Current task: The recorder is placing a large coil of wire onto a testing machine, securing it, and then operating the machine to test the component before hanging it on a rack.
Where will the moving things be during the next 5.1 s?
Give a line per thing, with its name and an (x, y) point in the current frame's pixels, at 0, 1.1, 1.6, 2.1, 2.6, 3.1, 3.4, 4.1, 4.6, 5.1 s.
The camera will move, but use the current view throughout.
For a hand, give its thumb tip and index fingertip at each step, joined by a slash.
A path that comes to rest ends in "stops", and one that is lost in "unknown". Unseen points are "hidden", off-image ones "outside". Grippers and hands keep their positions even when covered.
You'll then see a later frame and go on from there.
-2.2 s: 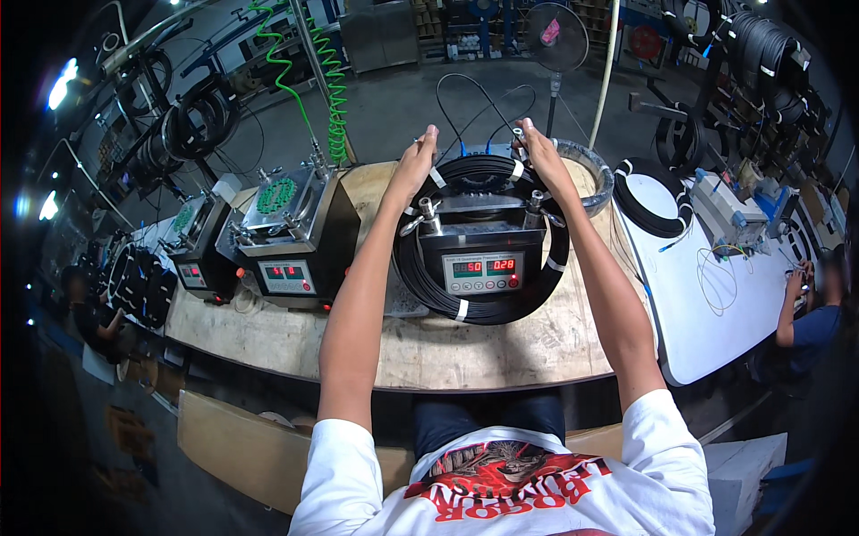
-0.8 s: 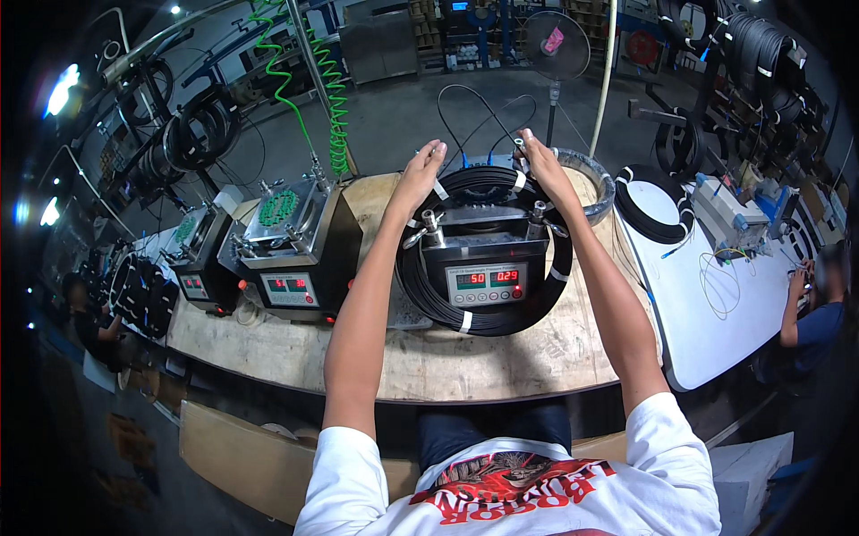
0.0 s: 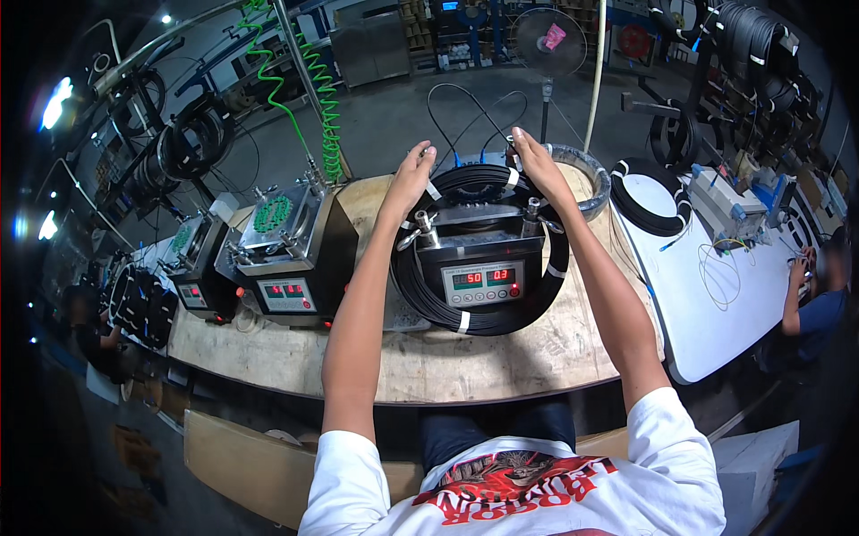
left hand: (432, 148)/(430, 148) (433, 144)/(424, 145) (423, 144)/(419, 149) (422, 145)/(417, 150) (415, 149)/(411, 154) (432, 142)/(422, 143) (414, 145)/(404, 146) (411, 143)/(421, 152) (423, 134)/(447, 146) (406, 195)/(405, 196)
right hand: (515, 132)/(513, 133) (514, 132)/(511, 131) (519, 129)/(518, 144) (524, 135)/(516, 135) (500, 138)/(514, 132) (513, 148)/(501, 138) (524, 173)/(528, 149) (535, 181)/(539, 164) (538, 180)/(546, 160) (548, 176)/(548, 164)

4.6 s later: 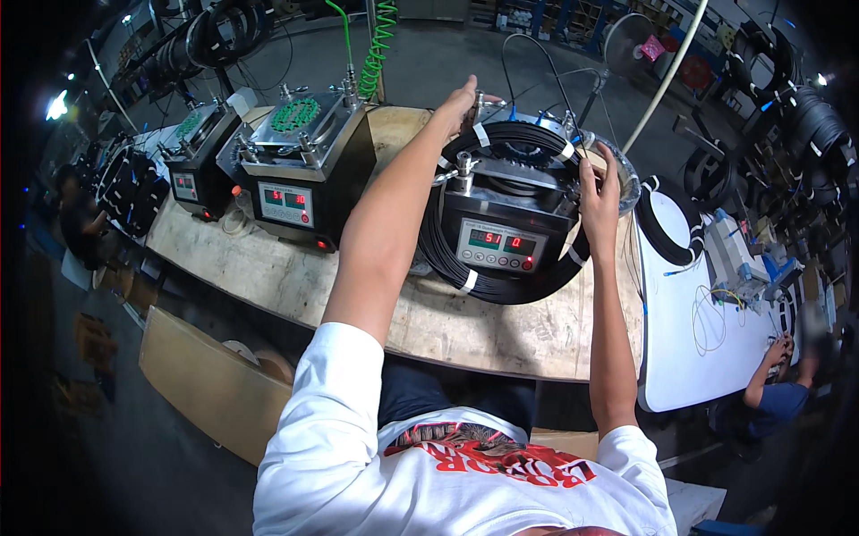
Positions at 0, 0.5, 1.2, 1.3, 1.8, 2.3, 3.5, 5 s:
left hand: (476, 78)/(497, 98) (449, 132)/(446, 133) (474, 190)/(463, 188) (473, 198)/(468, 187) (476, 200)/(445, 137) (478, 202)/(447, 139) (474, 206)/(442, 143) (512, 119)/(502, 111)
right hand: (587, 161)/(598, 146) (598, 162)/(599, 150) (601, 170)/(598, 154) (602, 184)/(607, 171) (581, 219)/(606, 205) (549, 209)/(567, 189) (529, 125)/(538, 118) (590, 132)/(593, 140)

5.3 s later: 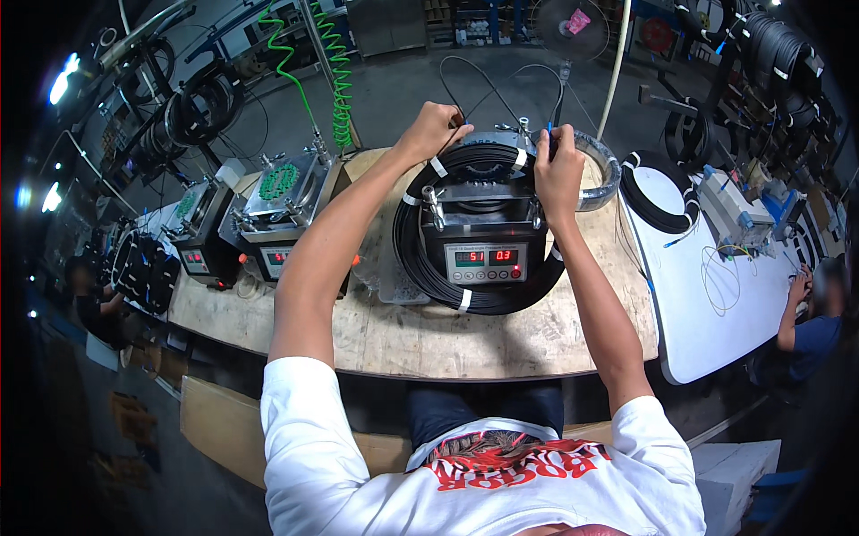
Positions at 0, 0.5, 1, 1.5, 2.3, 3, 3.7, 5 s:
coil of black cable with blue connectors: (478, 229) (484, 226) (482, 226) (483, 225) (482, 225) (483, 372) stops
square metal fixture plate: (482, 170) (482, 170) (482, 170) (482, 170) (482, 170) (482, 170) (482, 170) (452, 120)
left hand: (475, 133)/(464, 130) (420, 150)/(422, 135) (381, 267)/(384, 232) (398, 271)/(402, 246) (417, 248)/(417, 246) (423, 385)/(410, 369) (427, 369)/(414, 336) (433, 154)/(418, 161)
right hand: (546, 133)/(552, 140) (566, 138)/(567, 129) (596, 239)/(593, 190) (576, 244)/(571, 221) (555, 241)/(552, 233) (556, 376)/(565, 367) (551, 342)/(572, 348) (473, 99)/(475, 103)

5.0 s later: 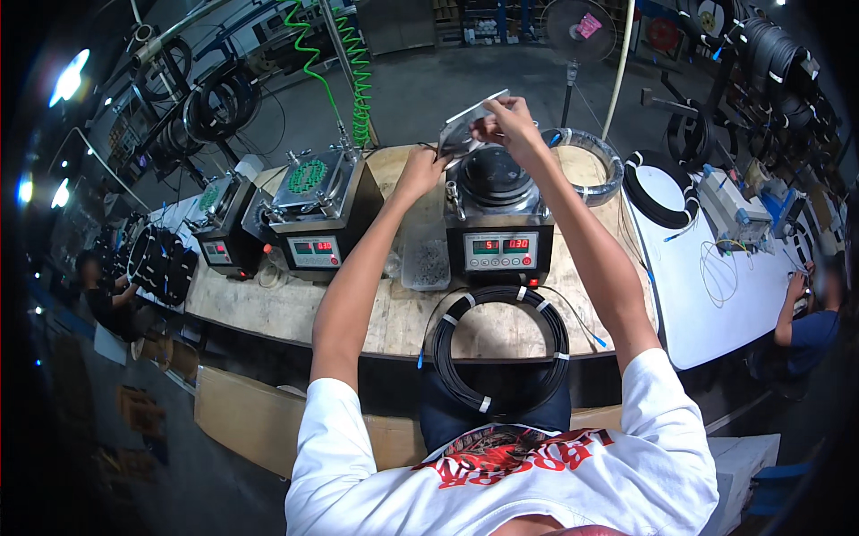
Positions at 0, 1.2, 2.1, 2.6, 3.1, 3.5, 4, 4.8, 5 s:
square metal fixture plate: (470, 123) (452, 120) (452, 120) (452, 120) (449, 118) stops
metal spray gun on green coiled hose: (345, 143) (344, 154) (376, 91) (488, 103) (524, 112) (510, 129) (506, 138) (501, 135) (500, 126)
left hand: (451, 153)/(437, 159) (345, 112)/(342, 105) (309, 9)/outside (441, 27)/(438, 19) (437, 139)/(435, 129) (454, 163)/(438, 142) (474, 172)/(442, 140) (484, 183)/(438, 139) (480, 179)/(435, 136)
right hand: (488, 105)/(490, 108) (560, 159)/(550, 141) (539, 145)/(536, 130) (476, 116)/(492, 90) (517, 123)/(504, 123) (500, 136)/(488, 137) (500, 142)/(484, 136) (499, 143)/(484, 135) (493, 131)/(478, 123)

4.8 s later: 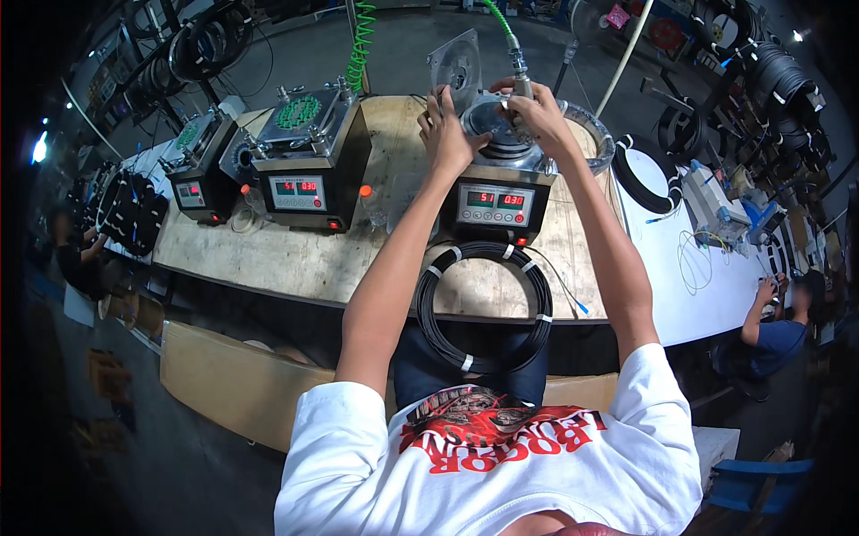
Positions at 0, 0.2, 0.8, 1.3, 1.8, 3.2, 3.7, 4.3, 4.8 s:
metal spray gun on green coiled hose: (521, 88) (519, 80) (528, 46) (550, 32) (559, 76) (518, 83) (558, 71) (531, 75) (565, 72)
dark round polishing pad: (497, 126) (497, 126) (497, 126) (497, 126) (509, 128) (456, 85) (506, 126) stops
left hand: (484, 138)/(444, 87) (480, 133)/(441, 84) (474, 126)/(446, 94) (475, 123)/(445, 87) (503, 139)/(510, 113) (449, 106)/(454, 85) (471, 121)/(496, 99) (473, 118)/(502, 96) (497, 149)/(504, 122)
right hand: (511, 98)/(495, 89) (506, 85)/(491, 75) (505, 49)/(491, 42) (530, 33)/(519, 27) (554, 87)/(541, 82) (501, 86)/(492, 79) (546, 82)/(539, 73) (527, 81)/(517, 67) (559, 80)/(548, 71)

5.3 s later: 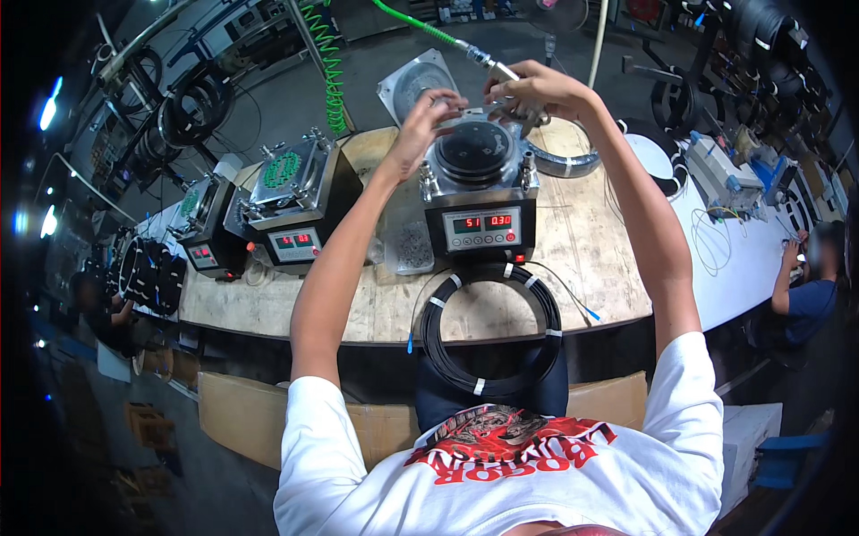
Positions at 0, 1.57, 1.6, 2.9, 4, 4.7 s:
metal spray gun on green coiled hose: (510, 80) (316, 141) stops
clear plastic bottle with orange cap: (374, 249) (374, 249) (374, 249) (485, 99) (470, 102) (478, 112)
left hand: (448, 104)/(459, 94) (332, 97)/(330, 96) (331, 99)/(329, 97) (492, 116)/(479, 96) (431, 140)/(417, 109) (417, 125)/(401, 112)
right hand: (498, 90)/(490, 90) (522, 121)/(516, 115) (521, 119)/(515, 114) (487, 121)/(496, 88) (478, 102)/(473, 99) (497, 116)/(485, 95)

